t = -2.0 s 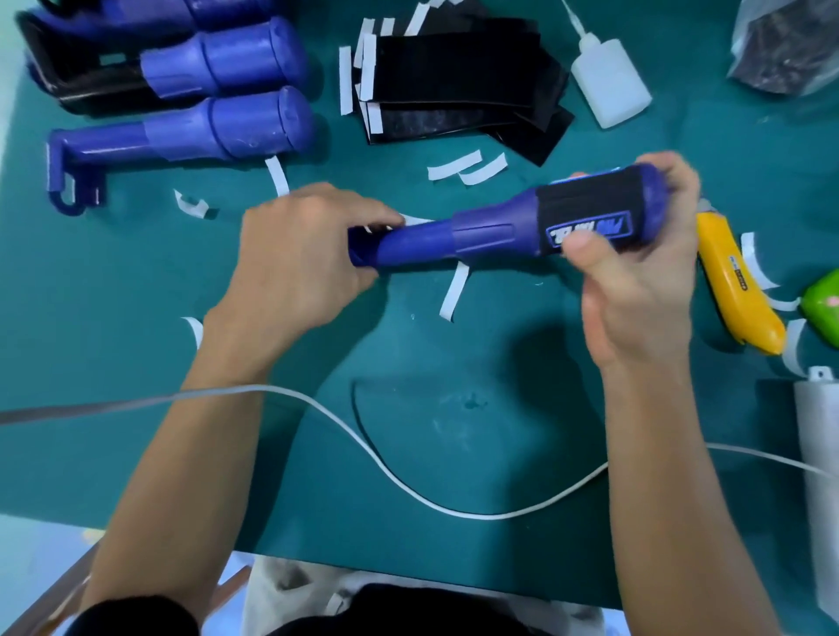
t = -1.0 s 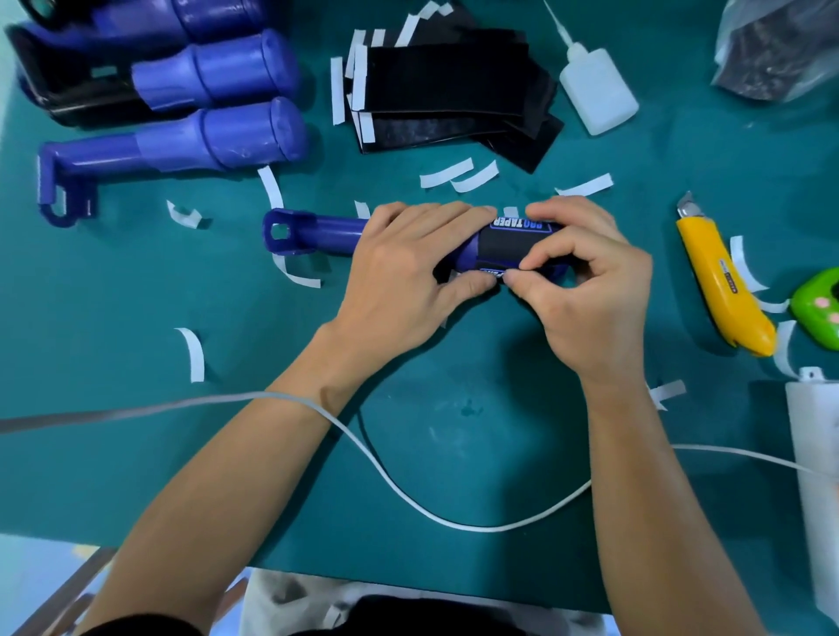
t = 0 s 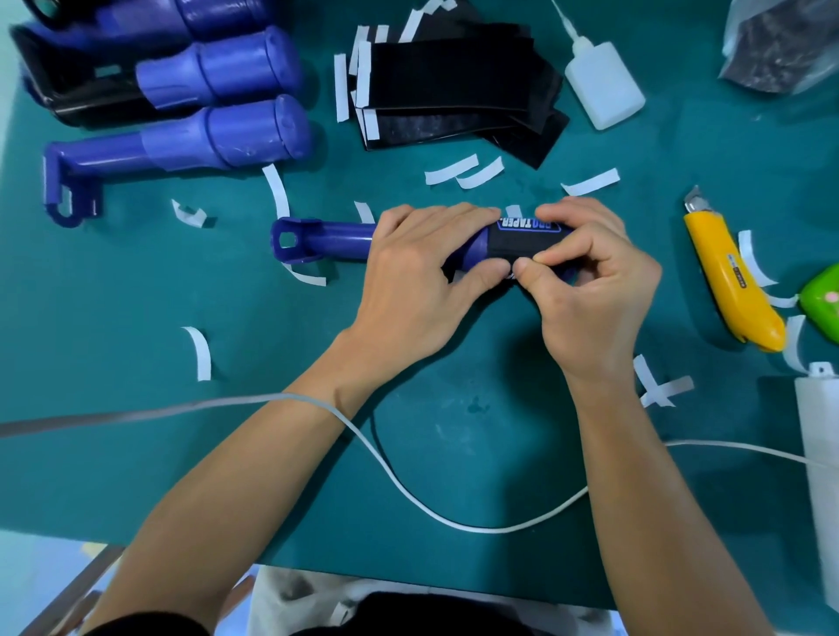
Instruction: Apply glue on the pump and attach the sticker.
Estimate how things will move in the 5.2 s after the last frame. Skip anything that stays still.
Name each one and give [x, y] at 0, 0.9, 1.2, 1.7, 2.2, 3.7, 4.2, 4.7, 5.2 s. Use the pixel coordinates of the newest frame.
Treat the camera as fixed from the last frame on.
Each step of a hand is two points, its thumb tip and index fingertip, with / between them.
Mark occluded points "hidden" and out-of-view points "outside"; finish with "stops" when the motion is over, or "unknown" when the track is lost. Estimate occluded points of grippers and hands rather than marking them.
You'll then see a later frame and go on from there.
left hand: [501, 258]/[488, 217] [502, 269]/[487, 221] [504, 268]/[490, 222] [510, 263]/[491, 224] [504, 252]/[492, 224] [516, 261]/[502, 214] [508, 256]/[501, 217] [518, 277]/[498, 213] [512, 276]/[495, 215]
right hand: [522, 262]/[540, 266] [545, 278]/[551, 274] [542, 274]/[563, 264] [547, 264]/[562, 257] [550, 261]/[570, 251] [550, 262]/[550, 214] [550, 271]/[549, 219] [545, 259]/[546, 210] [746, 203]/[756, 162]

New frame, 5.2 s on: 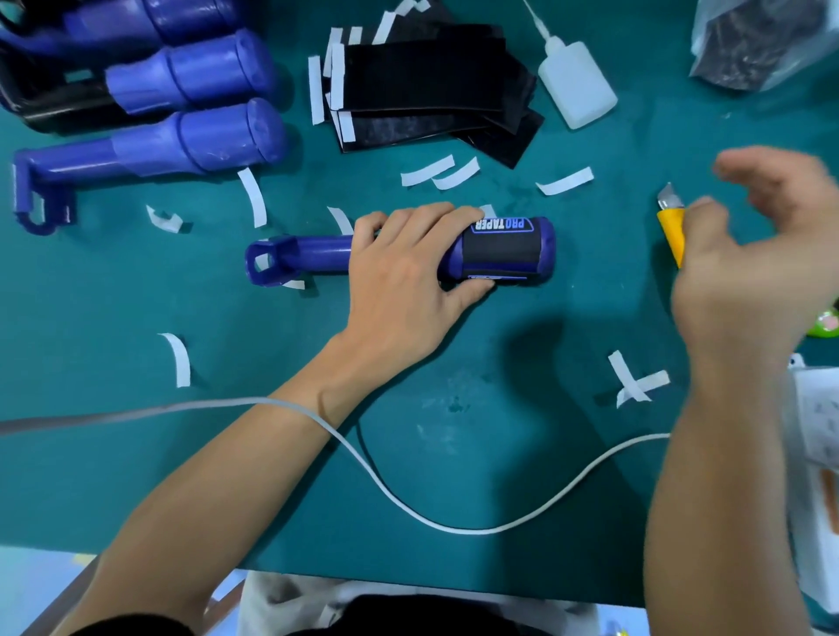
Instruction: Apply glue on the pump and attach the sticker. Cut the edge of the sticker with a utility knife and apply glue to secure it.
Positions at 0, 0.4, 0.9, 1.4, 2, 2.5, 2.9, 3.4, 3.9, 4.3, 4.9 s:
yellow utility knife: [687, 249] [687, 249] [698, 255] [637, 263] [484, 320] [477, 321] [474, 325] [521, 312] [643, 235] [617, 191] [617, 191]
white glue bottle with thin nozzle: [577, 83] [577, 83] [577, 83] [577, 83] [577, 83] [577, 83] [577, 83] [577, 83] [577, 83] [574, 80] [642, 125]
left hand: [490, 275]/[471, 215] [492, 275]/[467, 216] [493, 276]/[470, 218] [493, 276]/[445, 186] [471, 264]/[445, 197] [466, 267]/[447, 204] [464, 273]/[449, 211] [488, 271]/[454, 216] [497, 280]/[460, 224] [493, 281]/[459, 229] [491, 275]/[460, 225]
right hand: [712, 199]/[721, 159] [478, 228]/[481, 215] [666, 247]/[696, 222] [654, 270]/[636, 274] [481, 331]/[505, 329] [485, 330]/[493, 332] [480, 339]/[485, 321] [529, 319]/[551, 338] [623, 228]/[662, 220] [564, 113]/[585, 56] [623, 163]/[634, 120]

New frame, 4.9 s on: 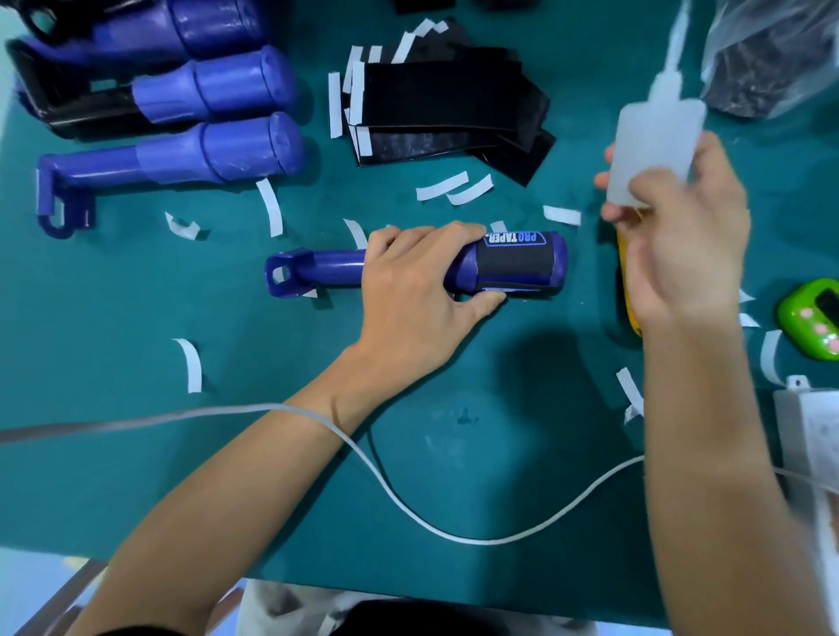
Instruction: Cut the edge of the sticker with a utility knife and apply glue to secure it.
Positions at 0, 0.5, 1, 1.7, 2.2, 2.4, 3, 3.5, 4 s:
white glue bottle with thin nozzle: [654, 151] [696, 236] [693, 244] [657, 253] [653, 259] [634, 263] [631, 264] [629, 263] [637, 262]
right hand: [635, 187]/[646, 146] [701, 233]/[676, 226] [686, 229]/[664, 244] [586, 241]/[590, 276] [585, 234]/[584, 265] [566, 247]/[563, 275] [567, 247]/[565, 274] [564, 248]/[562, 272] [571, 248]/[569, 272]

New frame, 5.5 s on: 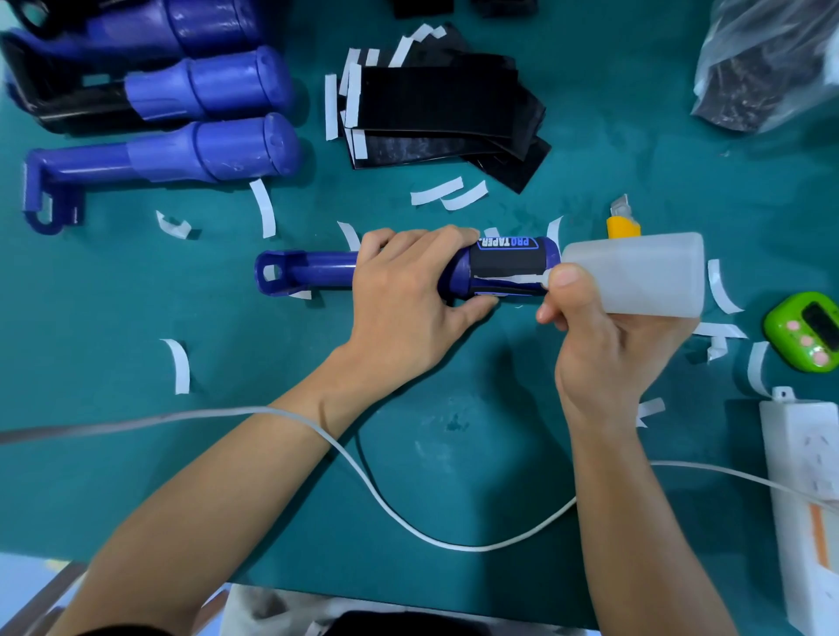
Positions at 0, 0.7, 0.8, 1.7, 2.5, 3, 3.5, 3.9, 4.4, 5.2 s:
white glue bottle with thin nozzle: [629, 275] [621, 275] [622, 276] [630, 271] [632, 271] [644, 271] [652, 271] [664, 269] [678, 271] [709, 268]
right hand: [563, 255]/[565, 276] [559, 255]/[554, 283] [560, 256]/[556, 281] [568, 255]/[565, 270] [571, 250]/[568, 273] [581, 254]/[575, 275] [589, 253]/[588, 280] [596, 250]/[595, 279] [607, 253]/[612, 280] [635, 249]/[647, 272]

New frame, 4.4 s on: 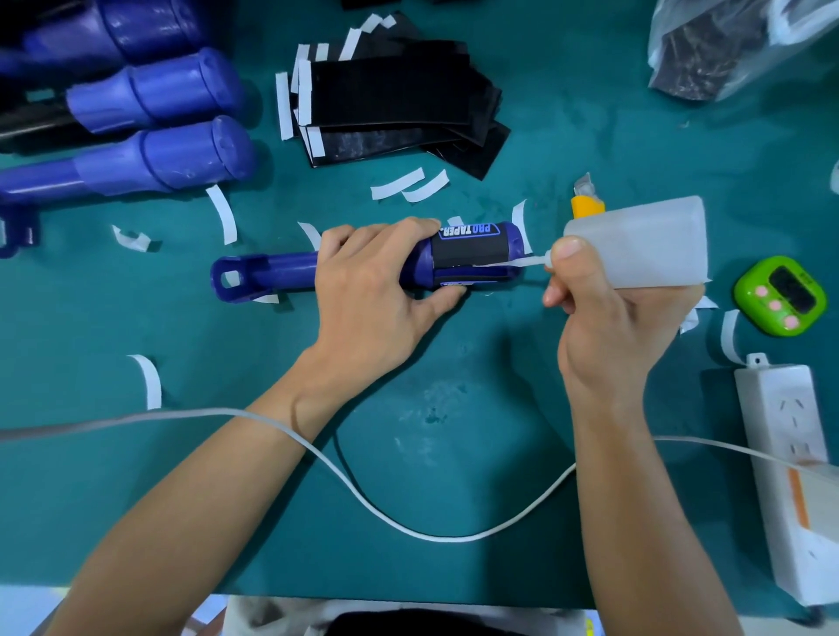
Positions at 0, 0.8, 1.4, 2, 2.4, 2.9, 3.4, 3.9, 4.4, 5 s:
white glue bottle with thin nozzle: [634, 245] [663, 240] [679, 239] [717, 168] [638, 82] [617, 106] [598, 128] stops
right hand: [564, 233]/[570, 260] [591, 227]/[602, 249] [602, 225]/[616, 250] [648, 183]/[633, 204] [650, 148]/[647, 106] unknown

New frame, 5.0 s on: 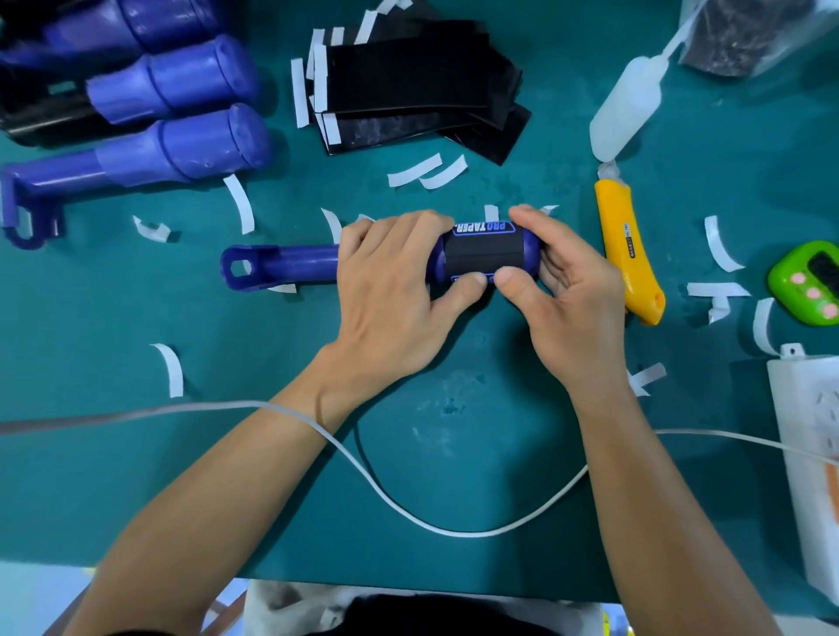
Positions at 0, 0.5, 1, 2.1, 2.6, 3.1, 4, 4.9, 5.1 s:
left hand: [478, 268]/[445, 236] [483, 260]/[445, 238] [484, 261]/[446, 239] [478, 259]/[447, 239] [477, 258]/[446, 238] [461, 280]/[448, 230] [450, 282]/[452, 231] stops
right hand: [501, 276]/[518, 216] [505, 281]/[520, 219] [505, 272]/[516, 220] [503, 262]/[512, 223] [514, 263]/[514, 219] [506, 265]/[513, 222] [482, 275]/[507, 228] [486, 280]/[511, 236] [468, 271]/[508, 235]

